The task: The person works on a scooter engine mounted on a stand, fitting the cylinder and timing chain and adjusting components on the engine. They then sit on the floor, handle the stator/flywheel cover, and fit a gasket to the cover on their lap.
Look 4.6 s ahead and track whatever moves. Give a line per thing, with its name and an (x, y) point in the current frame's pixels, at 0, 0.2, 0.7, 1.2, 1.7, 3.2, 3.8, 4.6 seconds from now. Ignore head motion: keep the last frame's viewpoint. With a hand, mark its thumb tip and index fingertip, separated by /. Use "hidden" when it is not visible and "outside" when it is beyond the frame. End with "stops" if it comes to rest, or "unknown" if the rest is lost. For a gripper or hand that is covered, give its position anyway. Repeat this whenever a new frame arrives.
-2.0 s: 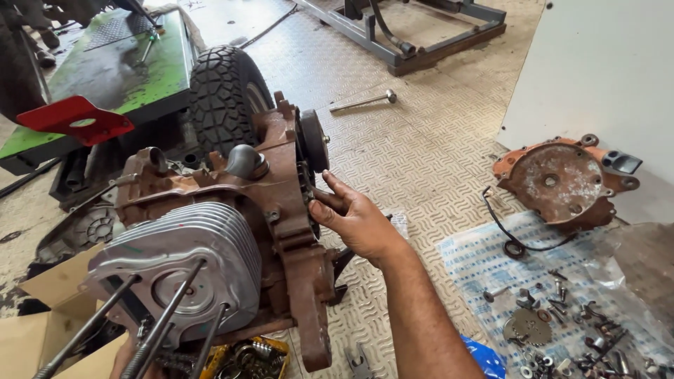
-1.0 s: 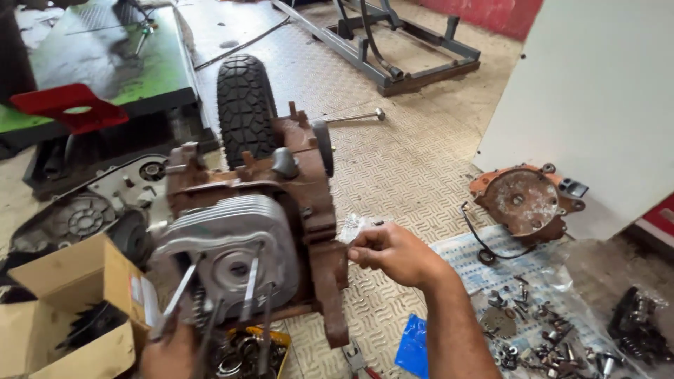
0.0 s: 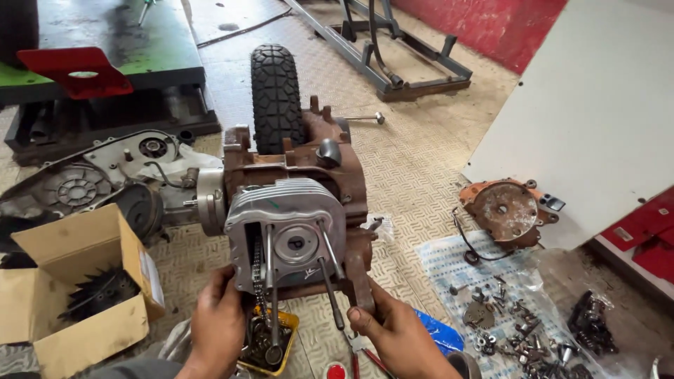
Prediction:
scooter engine with finned cylinder and wheel: (290, 195) (290, 193) (302, 182) (302, 188) (305, 188) (305, 187) (297, 186) (298, 187)
left hand: (235, 280)/(243, 270) (243, 279)/(250, 270) (269, 273)/(272, 259) (259, 271)/(269, 263) (263, 270)/(275, 261) (270, 264)/(279, 267) (263, 285)/(253, 272) (275, 285)/(252, 258)
right hand: (352, 313)/(355, 282) (356, 305)/(359, 279) (374, 287)/(379, 261) (370, 279)/(380, 270) (366, 280)/(370, 268) (369, 279)/(379, 262) (364, 266)/(371, 249) (339, 265)/(350, 242)

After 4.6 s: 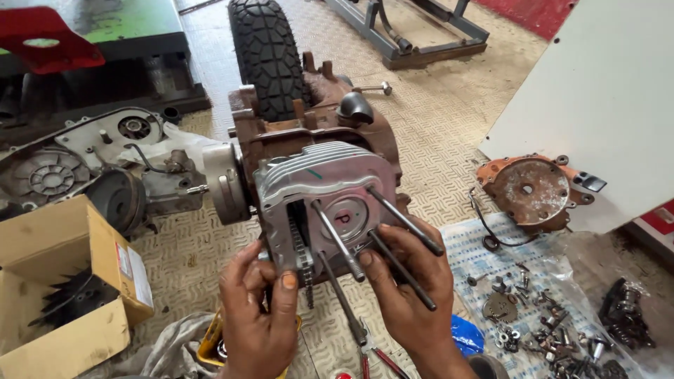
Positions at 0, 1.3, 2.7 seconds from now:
timing chain: (304, 261) (304, 261) (320, 292)
left hand: (288, 281)/(260, 250) (302, 283)/(284, 242) (302, 280)/(283, 237)
right hand: (366, 259)/(380, 231) (371, 255)/(384, 232) (339, 342)/(339, 338)

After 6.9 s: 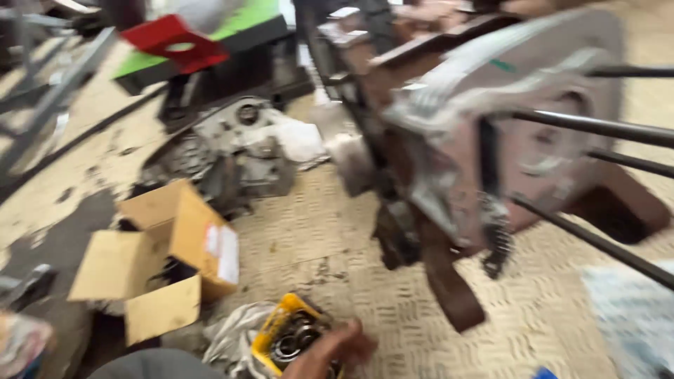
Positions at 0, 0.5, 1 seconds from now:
left hand: (347, 354)/(342, 325) (337, 326)/(334, 303) (308, 309)/(318, 307)

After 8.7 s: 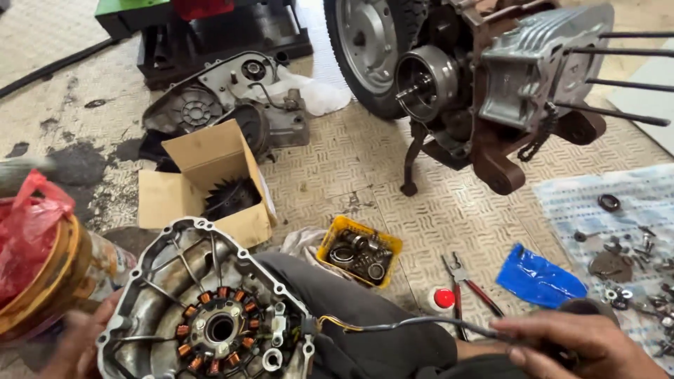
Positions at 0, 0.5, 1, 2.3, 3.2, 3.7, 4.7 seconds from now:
rusty stator cover: (207, 311) (185, 326) (231, 348) (230, 318) stops
black stator cable with connector: (427, 320) (432, 339) hidden (453, 308) (460, 312) (498, 305) (486, 286)
left hand: (109, 324)/(110, 293) (107, 354)/(127, 300) (162, 353)/(173, 310) (435, 293)/(426, 297) (425, 298)/(419, 316) (466, 317)/(464, 338) (465, 295)/(469, 317)
right hand: (514, 352)/(504, 328) (524, 327)/(527, 327) (526, 354)/(524, 338) (483, 324)/(463, 293) (498, 337)/(497, 296) (556, 295)/(555, 272) (525, 305)/(534, 284)

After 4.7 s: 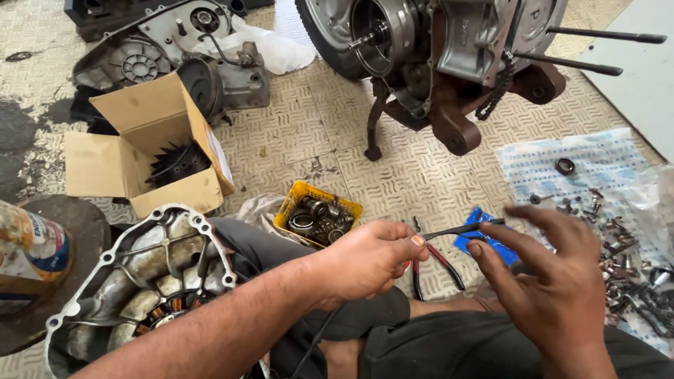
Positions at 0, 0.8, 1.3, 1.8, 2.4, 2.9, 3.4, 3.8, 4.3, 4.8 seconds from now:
black stator cable with connector: (442, 233) (455, 240) (454, 242) (435, 228) (439, 229) (442, 229) (435, 224) (447, 235) (431, 221) (447, 238)
left hand: (422, 242)/(425, 263) (433, 254)/(437, 267) (423, 260)/(427, 269) (404, 232)/(402, 255) (407, 231)/(403, 254) (406, 232)/(409, 253) (398, 226)/(402, 244) (410, 237)/(411, 255) (392, 224)/(389, 240) (422, 246)/(428, 262)
right hand: (480, 249)/(490, 229) (523, 229)/(530, 230) (530, 222)/(533, 226) (543, 247)/(524, 244) (546, 243)/(531, 240) (509, 262)/(511, 225) (520, 254)/(529, 216) (542, 236)/(546, 215) (560, 216)/(568, 191) (486, 254)/(480, 250)

